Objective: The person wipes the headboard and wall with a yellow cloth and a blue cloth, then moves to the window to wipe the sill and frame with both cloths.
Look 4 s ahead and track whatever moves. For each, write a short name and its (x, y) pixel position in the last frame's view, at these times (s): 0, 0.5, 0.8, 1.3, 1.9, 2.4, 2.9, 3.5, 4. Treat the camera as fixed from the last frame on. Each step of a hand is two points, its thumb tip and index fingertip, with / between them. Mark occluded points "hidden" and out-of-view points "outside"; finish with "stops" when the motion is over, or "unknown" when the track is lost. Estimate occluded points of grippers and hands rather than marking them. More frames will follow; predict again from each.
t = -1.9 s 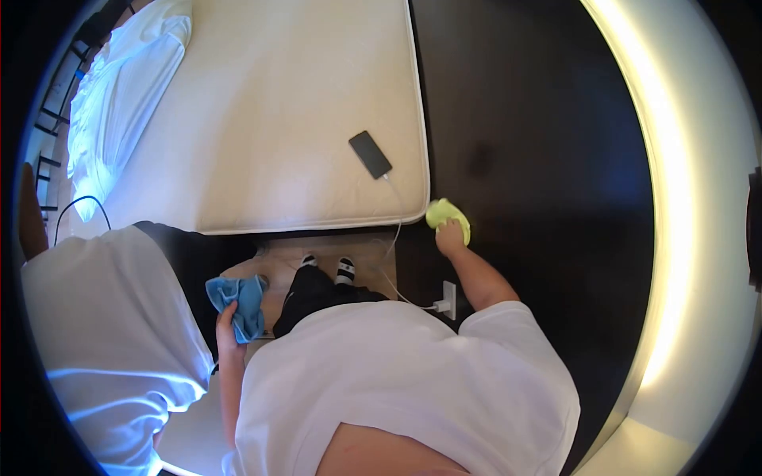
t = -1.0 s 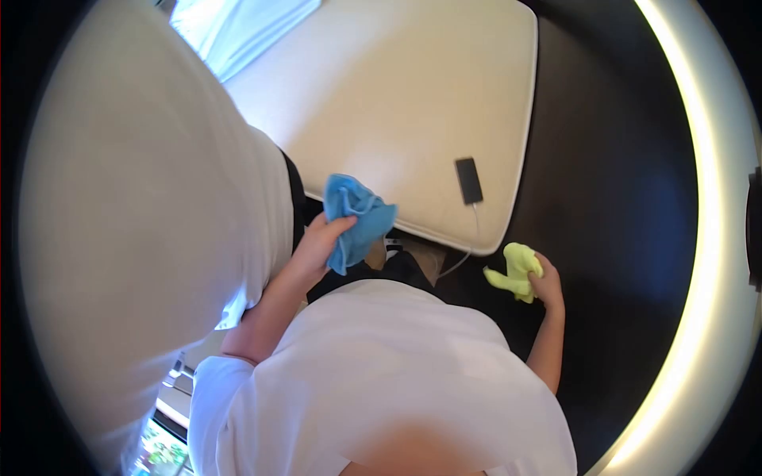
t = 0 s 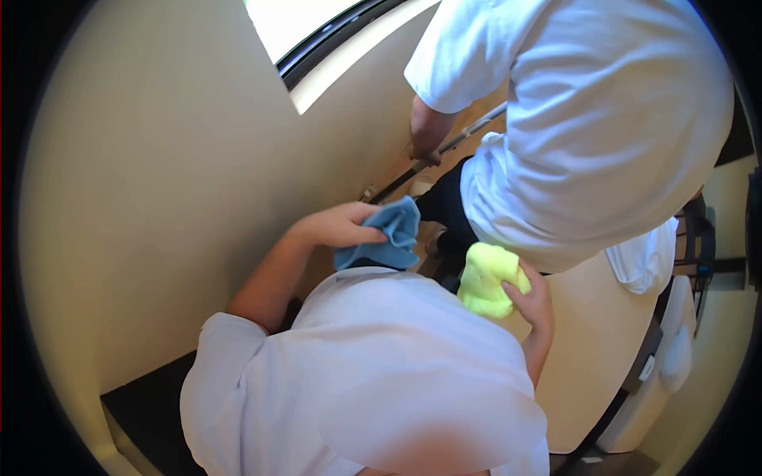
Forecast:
yellow cloth: (492, 280) (480, 260) (478, 262) (491, 292) (489, 292) (475, 291) (453, 295) (435, 294) (429, 269)
blue cloth: (383, 236) (234, 195) (199, 272) (219, 424) (191, 461) (196, 474) (189, 468) (183, 475) (201, 420)
left hand: (383, 238)/(391, 230) (216, 197)/(207, 178) (176, 287)/(168, 256) (216, 447)/(195, 428) outside/(170, 456) outside/(179, 471) outside/(168, 467) outside/(162, 473) (185, 430)/(178, 404)
right hand: (506, 285)/(515, 259) (500, 263)/(508, 231) (500, 263)/(499, 235) (507, 288)/(488, 270) (505, 286)/(486, 268) (488, 285)/(468, 269) (473, 293)/(452, 277) (456, 293)/(436, 274) (432, 258)/(419, 242)

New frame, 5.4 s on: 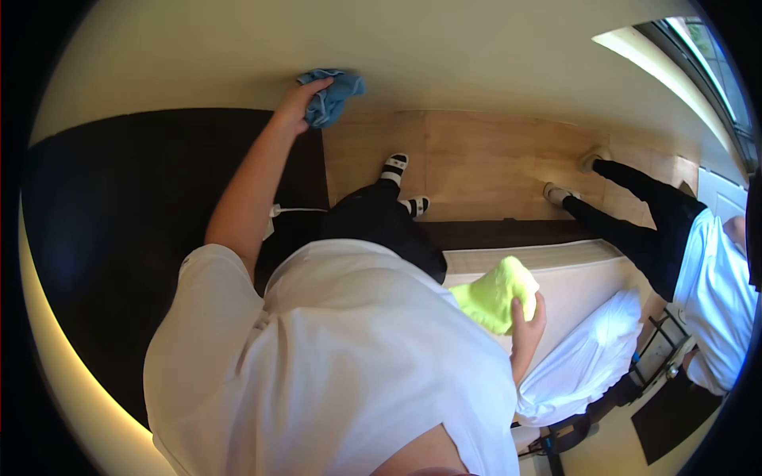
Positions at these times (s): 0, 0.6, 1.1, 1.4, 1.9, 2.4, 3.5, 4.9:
yellow cloth: (498, 294) (581, 176) (694, 200) (706, 181) (689, 175) (711, 184) (738, 195) (729, 206)
blue cloth: (331, 95) (443, 168) (677, 219) (690, 224) (723, 197) (709, 238) (732, 223) (742, 161)
left hand: (329, 78)/(333, 78) (424, 182)/(488, 105) (693, 239)/(680, 158) (692, 245)/(695, 162) (684, 195)/(684, 127) (718, 183)/(717, 150) (741, 183)/(741, 181) (731, 210)/(732, 199)
right hand: (516, 304)/(533, 293) (596, 191)/(617, 170) unknown

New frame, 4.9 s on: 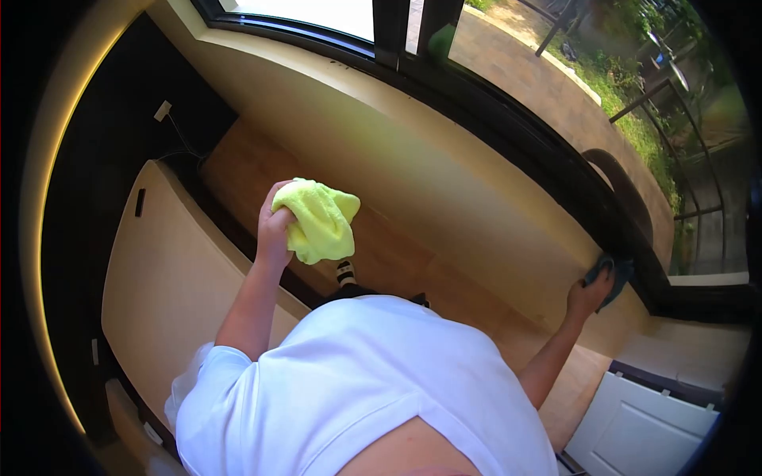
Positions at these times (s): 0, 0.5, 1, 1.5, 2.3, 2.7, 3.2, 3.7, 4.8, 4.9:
yellow cloth: (317, 220) (278, 189) (249, 192) (236, 197) (177, 238) (165, 225) (144, 197) (130, 169) (161, 117) (160, 120)
blue cloth: (611, 278) (637, 300) (565, 228) (602, 280) (359, 97) (424, 160) (242, 39) (200, 32) (211, 43) (229, 46)
left hand: (295, 210)/(301, 184) (248, 180)/(255, 158) (221, 185)/(229, 171) (193, 183)/(208, 172) (146, 231)/(157, 219) (132, 216)/(144, 204) (115, 196)/(125, 184) (112, 162)/(122, 154) (150, 99)/(159, 96) (150, 102)/(160, 99)
right hand: (587, 282)/(607, 261) (627, 305)/(646, 296) (549, 230)/(563, 224) (600, 269)/(606, 264) (344, 99)/(352, 82) (416, 159)/(429, 135) (244, 55)/(242, 39) (192, 48)/(195, 34) (205, 56)/(208, 50) (221, 60)/(225, 54)

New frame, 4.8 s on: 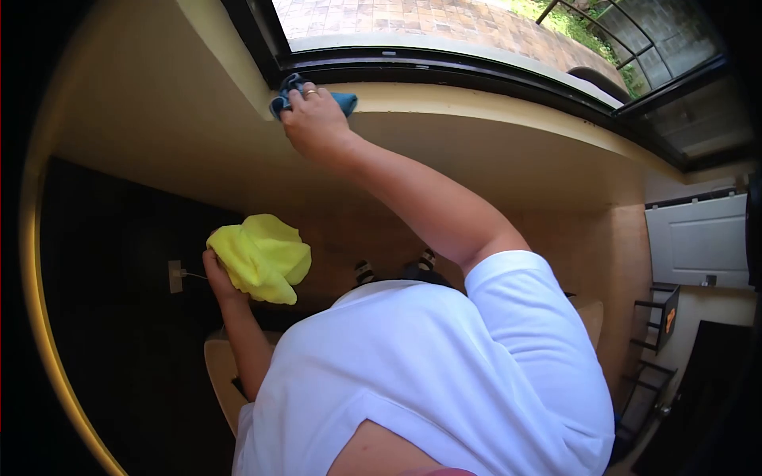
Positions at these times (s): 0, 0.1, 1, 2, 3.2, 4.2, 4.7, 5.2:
yellow cloth: (261, 257) (259, 263) (275, 235) (403, 209) (412, 208) (408, 208) (376, 206) (293, 224)
blue cloth: (305, 98) (371, 91) (376, 99) (598, 135) (583, 128) (642, 199) (638, 161) (517, 106)
left hand: (211, 245)/(227, 230) (211, 250)/(226, 235) (226, 218)/(246, 201) (364, 172)/(384, 163) (390, 165)/(398, 166) (386, 166)/(392, 166) (342, 170)/(354, 166) (251, 205)/(266, 194)
right hand: (304, 123)/(303, 112) (368, 117)/(366, 107) (361, 123)/(354, 102) (590, 147)/(592, 138) (579, 142)/(576, 130) (647, 196)/(651, 196) (649, 154)/(649, 148) (515, 120)/(524, 106)

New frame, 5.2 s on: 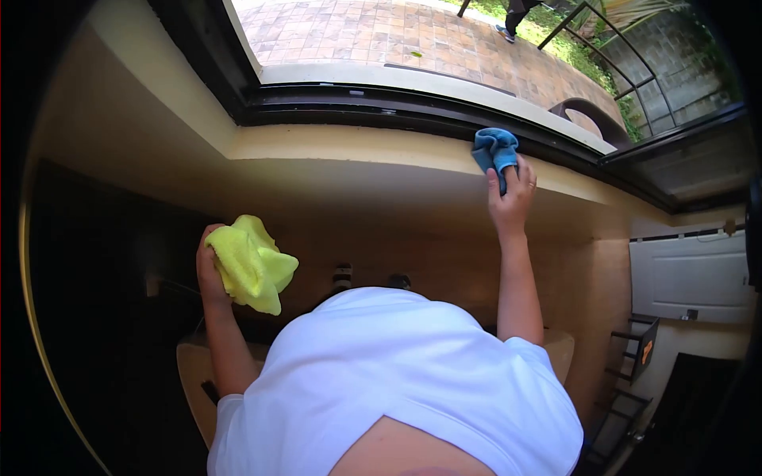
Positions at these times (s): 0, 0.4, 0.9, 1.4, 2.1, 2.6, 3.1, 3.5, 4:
yellow cloth: (251, 263) (256, 238) (253, 244) (252, 234) (271, 217) (233, 246) (244, 232) (243, 237) (215, 254)
blue cloth: (497, 154) (268, 130) (495, 152) (315, 129) (480, 148) (415, 146) (324, 140) (323, 126) (293, 127)
left hand: (211, 243)/(227, 231) (216, 218)/(232, 208) (221, 223)/(238, 218) (216, 214)/(233, 210) (238, 196)/(257, 191) (201, 224)/(215, 220) (210, 216)/(225, 203) (215, 224)/(222, 208) (187, 242)/(198, 230)
right hand: (492, 169)/(504, 154) (282, 158)/(281, 143) (500, 168)/(498, 156) (335, 143)/(334, 128) (464, 149)/(464, 142) (420, 151)/(418, 144) (332, 146)/(329, 144) (317, 134)/(318, 134) (298, 135)/(301, 136)

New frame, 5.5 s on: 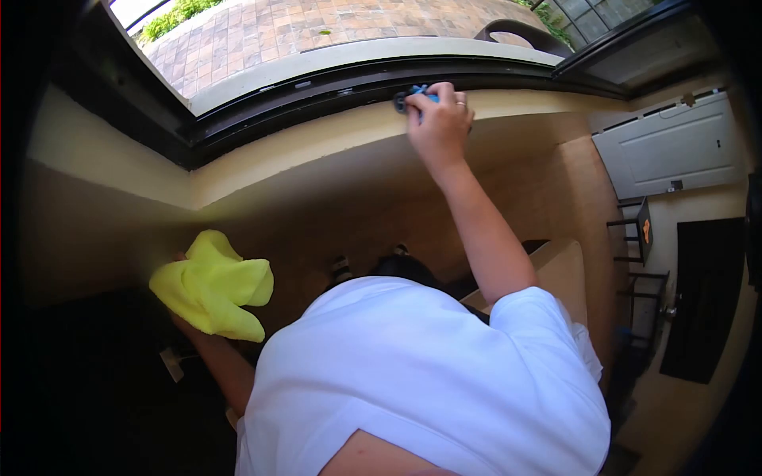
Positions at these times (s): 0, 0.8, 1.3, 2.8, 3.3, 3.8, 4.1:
yellow cloth: (213, 287) (225, 205) (224, 170) (247, 169) (377, 122) (379, 126) (368, 127)
blue cloth: (417, 99) (531, 103) (535, 93) (513, 92) (553, 93) (569, 97) (572, 96)
left hand: (175, 282)/(173, 258) (191, 203)/(163, 225) (243, 149)/(231, 131) (261, 162)/(250, 144) (387, 116)/(377, 104) (383, 118)/(377, 103) (376, 120)/(365, 105)
right hand: (413, 107)/(412, 104) (521, 108)/(519, 105) (529, 97)/(527, 93) (509, 98)/(509, 96) (553, 97)/(553, 96) (568, 97)/(568, 95) (570, 95)/(568, 93)

